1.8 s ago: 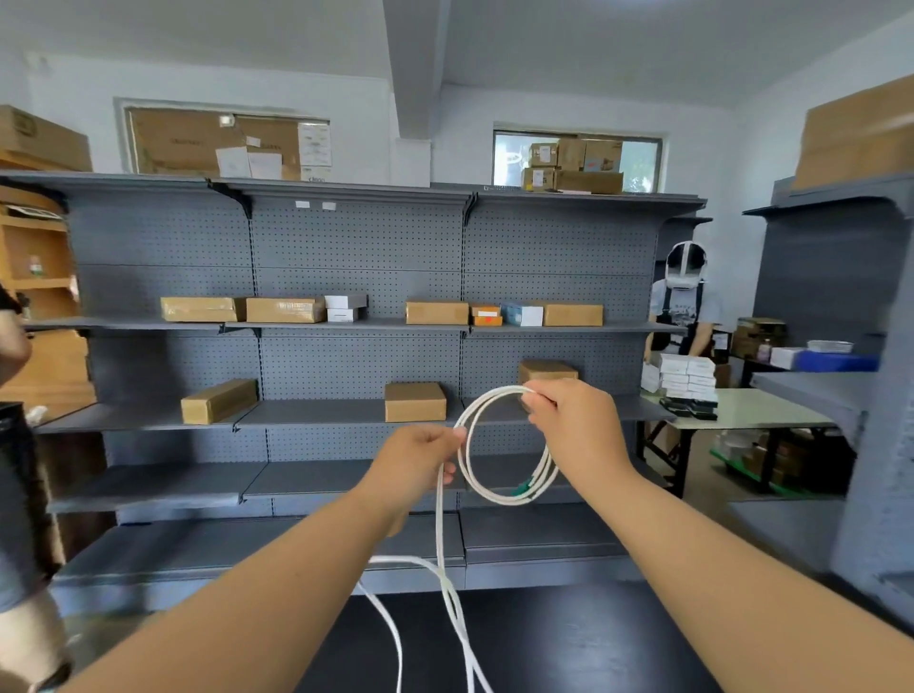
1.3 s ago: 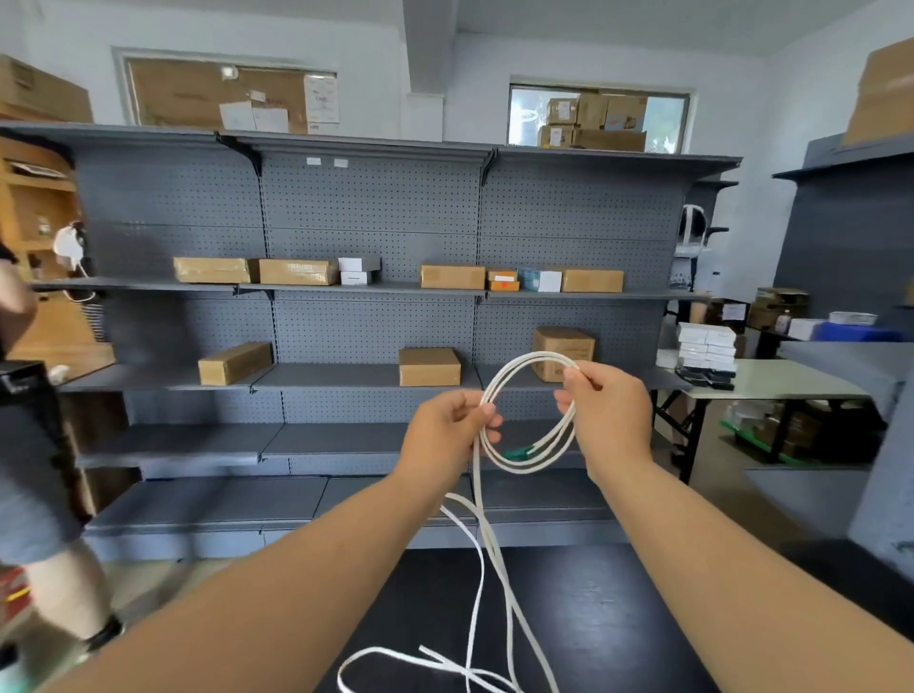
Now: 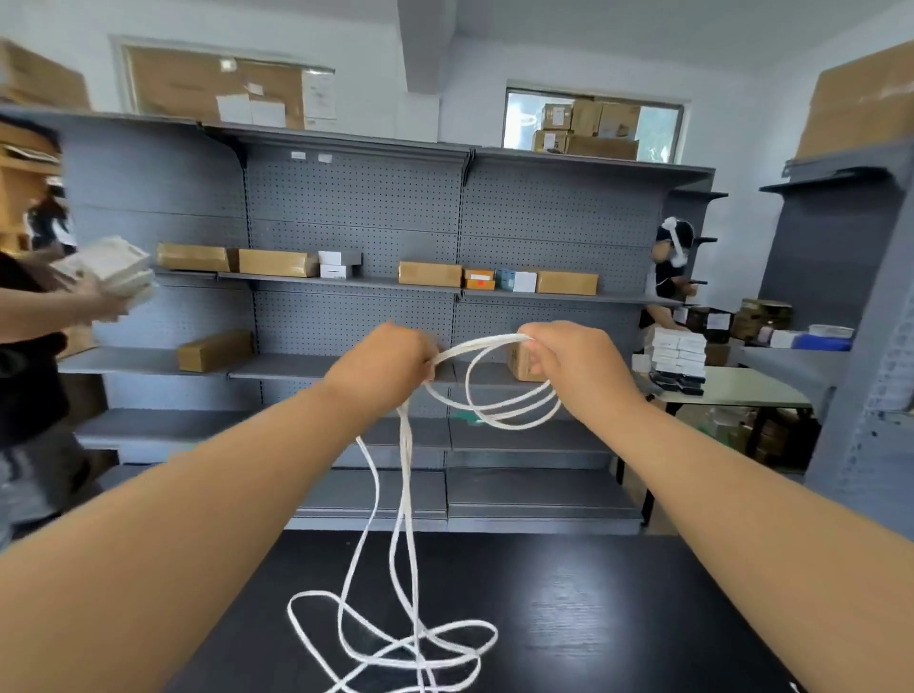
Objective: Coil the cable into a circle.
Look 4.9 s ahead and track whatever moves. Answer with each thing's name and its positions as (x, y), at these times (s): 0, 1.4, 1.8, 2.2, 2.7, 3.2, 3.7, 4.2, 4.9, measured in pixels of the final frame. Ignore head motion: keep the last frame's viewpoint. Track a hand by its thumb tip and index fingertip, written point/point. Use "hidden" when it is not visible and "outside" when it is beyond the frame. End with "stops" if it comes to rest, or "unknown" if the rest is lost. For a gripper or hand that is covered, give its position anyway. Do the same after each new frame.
white cable with green connector: (460, 403) (413, 385) (442, 383) (469, 377) (491, 381) (473, 390) (452, 395) (443, 412) (456, 412)
left hand: (419, 349)/(422, 366) (382, 333)/(385, 349) (408, 350)/(429, 359) (446, 362)/(463, 375) (484, 362)/(504, 383) (461, 336)/(479, 348) (431, 322)/(448, 331) (424, 338)/(443, 348) (447, 346)/(457, 365)
right hand: (530, 338)/(519, 342) (501, 320)/(491, 333) (533, 319)/(515, 327) (567, 315)/(546, 318) (586, 327)/(566, 319) (555, 360)/(539, 360) (498, 354)/(503, 345) (518, 348)/(495, 360) (539, 358)/(515, 380)

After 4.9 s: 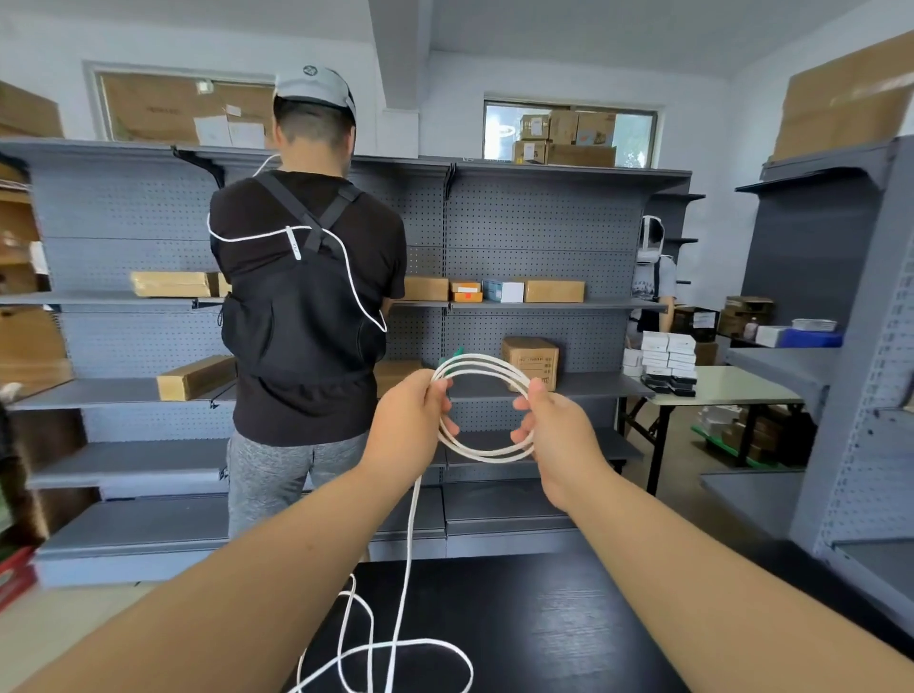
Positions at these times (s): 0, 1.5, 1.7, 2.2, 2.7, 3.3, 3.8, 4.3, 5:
white cable with green connector: (448, 443) (450, 487) (448, 485) (451, 485) (454, 485) (452, 489) (444, 488) (445, 483) (444, 491)
left hand: (436, 375)/(448, 393) (458, 387)/(478, 398) (458, 384)/(475, 396) (460, 388)/(479, 396) (467, 386)/(484, 399) (465, 391)/(477, 404) (454, 389)/(475, 400) (455, 382)/(477, 387) (460, 386)/(474, 402)
right hand: (533, 381)/(508, 406) (505, 389)/(498, 388) (507, 387)/(502, 381) (520, 388)/(509, 386) (533, 381)/(521, 384) (521, 397)/(508, 405) (515, 400)/(503, 393) (514, 393)/(500, 383) (516, 401)/(507, 394)

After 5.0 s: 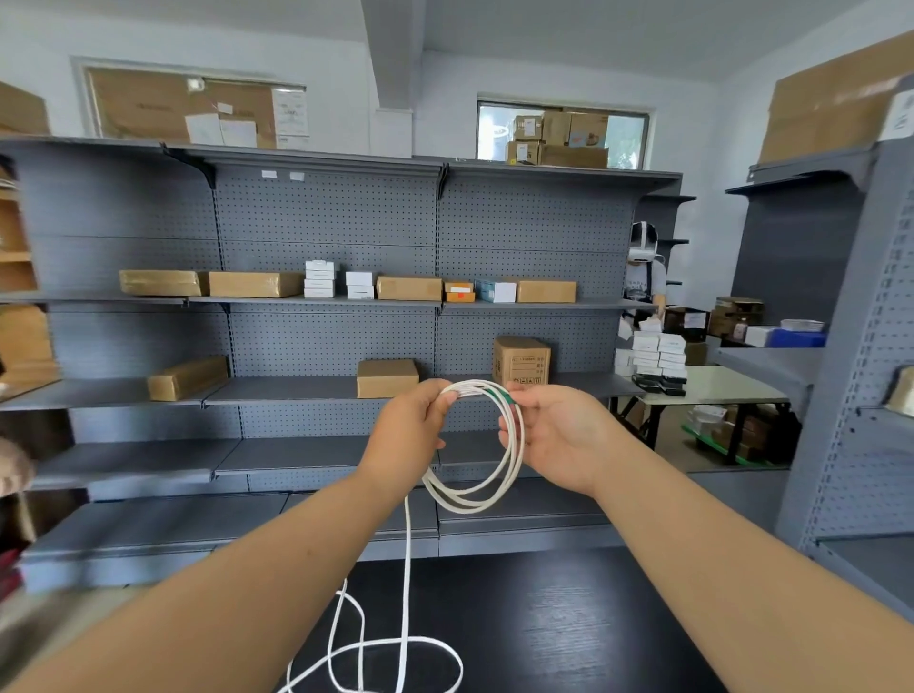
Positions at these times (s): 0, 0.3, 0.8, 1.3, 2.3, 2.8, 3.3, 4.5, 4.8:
white cable with green connector: (433, 489) (426, 488) (428, 495) (439, 489) (457, 476) (471, 472) (461, 496) (457, 484) (486, 490)
left hand: (448, 385)/(462, 401) (439, 383)/(457, 389) (443, 387)/(450, 412) (458, 386)/(468, 401) (467, 426)/(473, 440) (479, 414)/(486, 430) (487, 422)/(480, 447) (459, 429)/(461, 459) (483, 445)/(495, 463)
right hand: (504, 400)/(495, 393) (493, 399)/(489, 390) (499, 407)/(486, 403) (499, 403)/(501, 406) (517, 384)/(524, 394) (562, 398)/(552, 416) (528, 420)/(527, 412) (527, 400)/(526, 416) (556, 405)/(555, 425)

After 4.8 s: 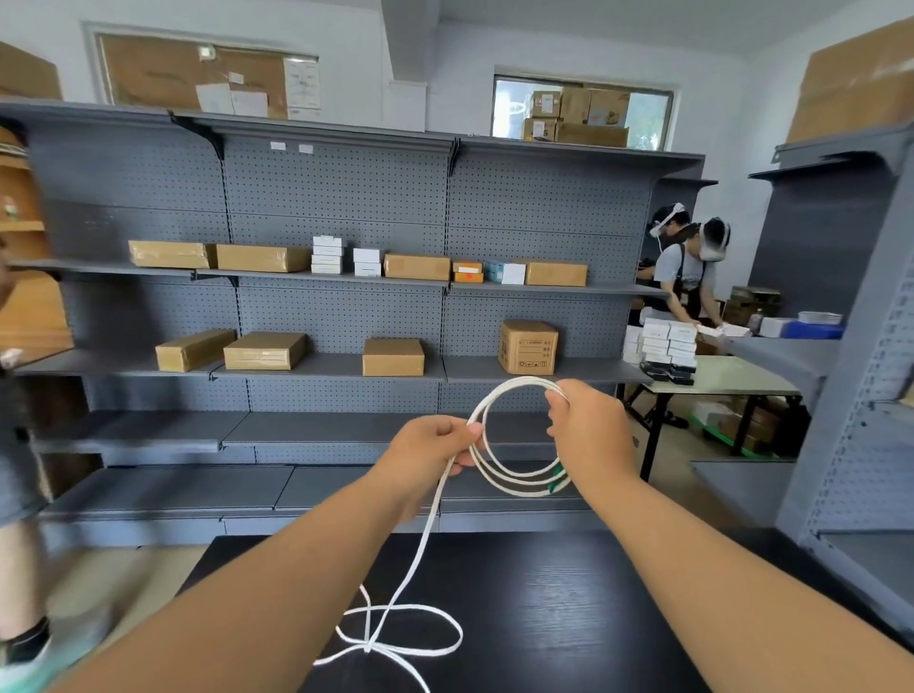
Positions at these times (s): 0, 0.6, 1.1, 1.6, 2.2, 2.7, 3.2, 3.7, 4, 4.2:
white cable with green connector: (480, 467) (470, 461) (423, 452) (415, 454) (472, 422) (499, 440) (431, 433) (411, 437) (429, 437) (449, 433)
left hand: (479, 422)/(489, 440) (465, 390)/(475, 403) (446, 366)/(448, 380) (428, 394)/(434, 403) (474, 393)/(482, 388) (498, 404)/(507, 415) (431, 379)/(433, 390) (422, 384)/(419, 400) (437, 386)/(440, 399) (453, 397)/(455, 409)
right hand: (555, 385)/(553, 404) (546, 395)/(532, 410) (482, 379)/(484, 356) (466, 368)/(459, 379) (557, 326)/(533, 334) (593, 354)/(569, 355) (507, 357)/(513, 325) (484, 372)/(484, 376) (504, 374)/(493, 378) (525, 381)/(518, 367)

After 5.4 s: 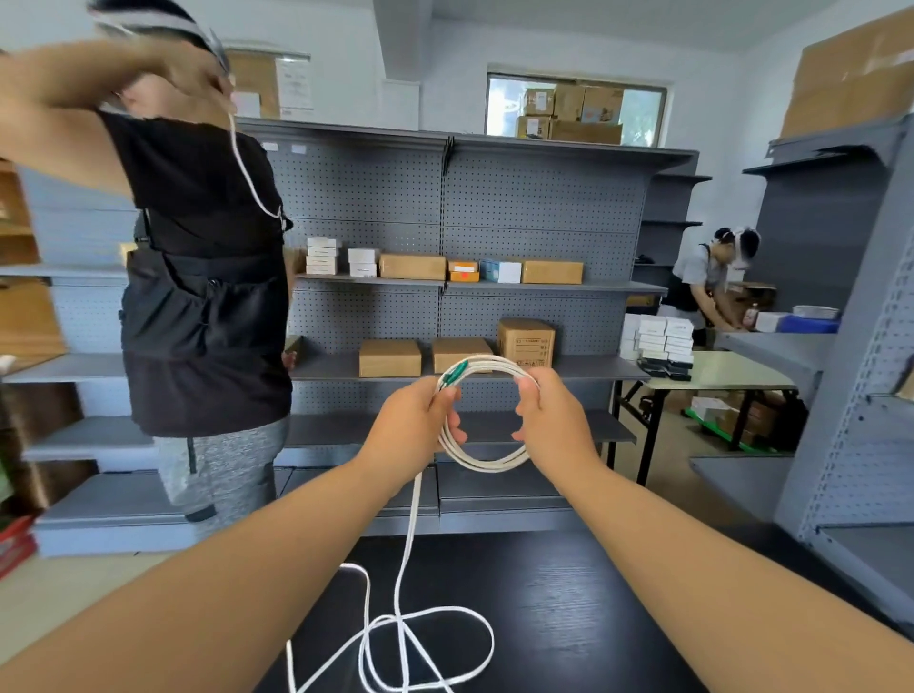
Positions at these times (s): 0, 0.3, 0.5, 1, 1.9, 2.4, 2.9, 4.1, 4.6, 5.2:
white cable with green connector: (450, 450) (421, 464) (409, 465) (426, 445) (450, 510) (441, 468) (401, 468) (469, 471) (475, 478) (417, 456)
left hand: (449, 383)/(463, 397) (439, 379)/(437, 399) (433, 382)/(427, 399) (431, 384)/(441, 400) (477, 431)/(469, 449) (453, 410)/(456, 421) (405, 381)/(406, 400) (459, 428)/(467, 439) (441, 392)/(452, 396) (404, 371)/(415, 389)
right hand: (522, 369)/(510, 375) (469, 377)/(467, 359) (460, 372)/(451, 373) (500, 351)/(483, 359) (499, 419)/(508, 434) (520, 388)/(516, 403) (481, 393)/(471, 401) (549, 392)/(543, 408) (548, 400)/(535, 409) (491, 395)/(480, 398)

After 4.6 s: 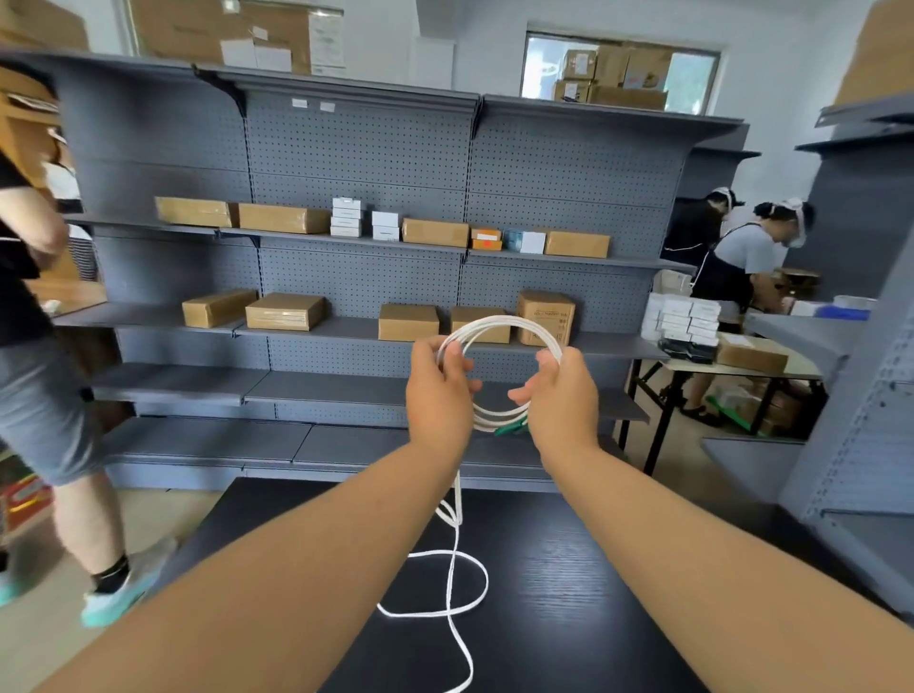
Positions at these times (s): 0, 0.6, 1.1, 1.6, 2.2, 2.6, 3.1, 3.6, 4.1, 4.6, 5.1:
white cable with green connector: (476, 420) (423, 398) (388, 391) (407, 407) (473, 413) (488, 402) (455, 387) (445, 379) (429, 380) (445, 392) (460, 402)
left hand: (448, 338)/(458, 342) (414, 316)/(424, 335) (400, 305)/(399, 325) (429, 320)/(425, 337) (473, 357)/(482, 370) (474, 372)/(479, 370) (447, 351)/(463, 366) (449, 343)/(466, 344) (442, 333)/(443, 343) (454, 337)/(461, 350) (460, 342)/(470, 356)
right hand: (551, 353)/(538, 361) (497, 345)/(486, 349) (446, 319)/(448, 303) (465, 330)/(468, 333) (546, 353)/(539, 350) (577, 348)/(565, 342) (552, 335)/(535, 331) (532, 331)/(522, 327) (507, 317)/(523, 263) (519, 318)/(509, 313) (528, 324)/(519, 325)

